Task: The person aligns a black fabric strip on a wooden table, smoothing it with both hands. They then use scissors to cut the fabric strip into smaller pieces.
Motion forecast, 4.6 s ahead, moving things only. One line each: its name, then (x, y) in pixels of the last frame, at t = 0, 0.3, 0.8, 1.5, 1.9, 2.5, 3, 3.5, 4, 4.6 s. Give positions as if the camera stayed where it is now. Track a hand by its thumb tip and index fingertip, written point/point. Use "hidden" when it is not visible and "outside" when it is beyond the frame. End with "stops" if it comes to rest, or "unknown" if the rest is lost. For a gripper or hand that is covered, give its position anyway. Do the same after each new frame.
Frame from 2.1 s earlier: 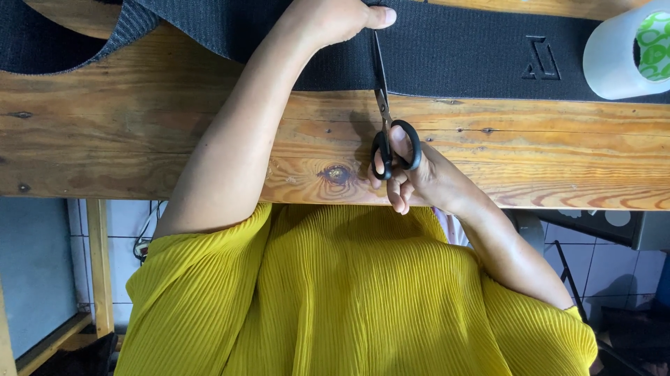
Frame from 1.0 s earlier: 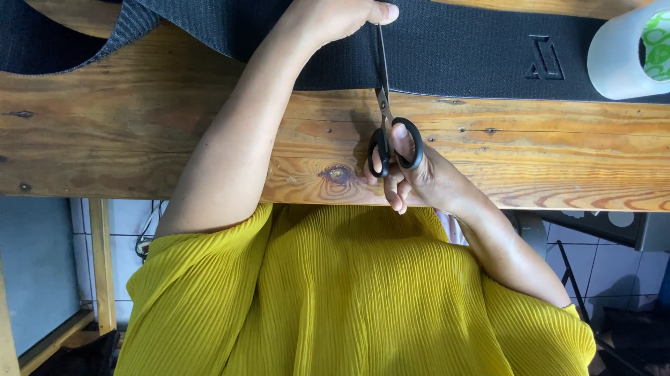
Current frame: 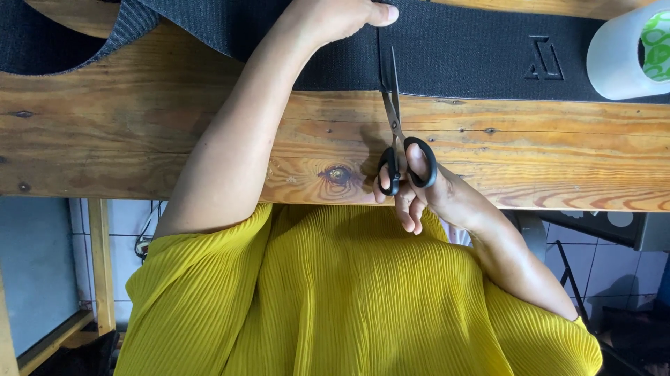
black-handled scissors: (397, 134) (392, 135) (387, 114) stops
left hand: (393, 14)/(377, 4) (394, 14)/(376, 3) (393, 16)/outside (394, 13)/(376, 2) (397, 15)/outside (393, 13)/(381, 1) (391, 12)/(381, 7) (391, 14)/(377, 8) stops
right hand: (417, 149)/(384, 185) (411, 151)/(386, 190) (413, 129)/(381, 170) (401, 129)/(373, 169) (396, 120)/(369, 170) (395, 124)/(373, 173) (402, 123)/(377, 165) (398, 129)/(378, 167) (399, 123)/(375, 164) (403, 130)/(378, 171)

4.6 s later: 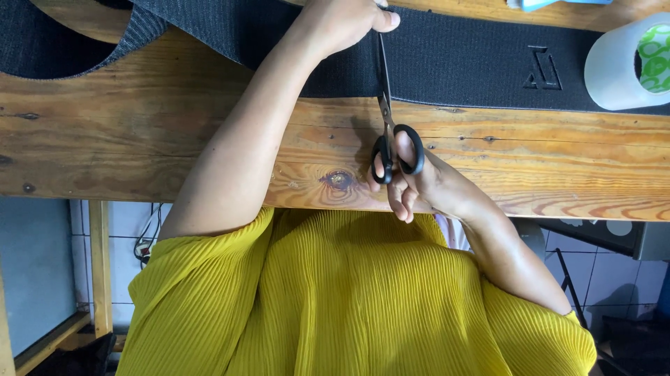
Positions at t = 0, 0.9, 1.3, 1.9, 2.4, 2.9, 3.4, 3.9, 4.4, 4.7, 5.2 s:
black-handled scissors: (387, 120) outside outside outside outside outside outside outside outside stops
long black fabric strip: (230, 27) (212, 22) (202, 25) (173, 30) (167, 28) (176, 36) (183, 42) (182, 30) (179, 56) (283, 13) (189, 65)
left hand: (397, 18)/(379, 14) (401, 25)/(386, 6) (399, 28)/(389, 14) (371, 72)/(380, 11) (391, 32)/(382, 9) (395, 36)/(390, 20) (378, 50)/(379, 8) outside outside outside (385, 43)/(374, 16)
right hand: (405, 136)/(379, 176) outside/(456, 22) (460, 0)/(436, 23) (449, 6)/(428, 21) (444, 8)/(427, 18) (457, 15)/(437, 28) (464, 19)/(445, 32) (468, 12)/(452, 32) (474, 9)/(442, 38) stops

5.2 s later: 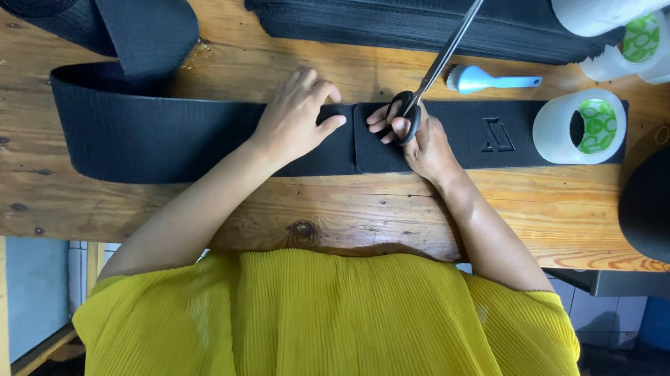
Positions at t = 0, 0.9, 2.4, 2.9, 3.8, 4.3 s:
black-handled scissors: (419, 93) (420, 93) (418, 95) (416, 96) (422, 98) (415, 202)
left hand: (341, 121)/(332, 100) (354, 99)/(355, 107) (363, 107)/(349, 109) (366, 122)/(358, 109) (365, 122)/(354, 121) (366, 123)/(339, 118)
right hand: (395, 118)/(385, 125) (395, 120)/(386, 126) (393, 117)/(387, 122) (391, 118)/(386, 123) (397, 120)/(391, 117) (443, 227)/(423, 252)

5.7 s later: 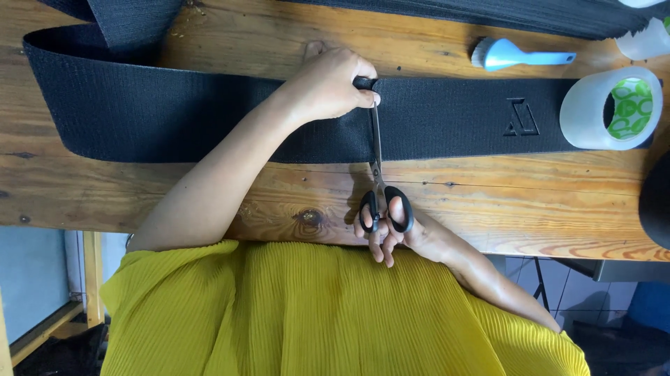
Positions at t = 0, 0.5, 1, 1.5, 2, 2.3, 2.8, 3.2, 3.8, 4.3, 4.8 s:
left hand: (381, 101)/(376, 79) (383, 101)/(373, 92) (382, 98)/(370, 95) (383, 99)/(374, 88) (385, 88)/(380, 92) (386, 87)/(384, 87) stops
right hand: (400, 205)/(367, 224) (388, 205)/(367, 225) (385, 203)/(367, 224) (383, 202)/(368, 227) (381, 203)/(366, 227) (382, 204)/(367, 227) (384, 199)/(366, 224) (386, 193)/(364, 216) stops

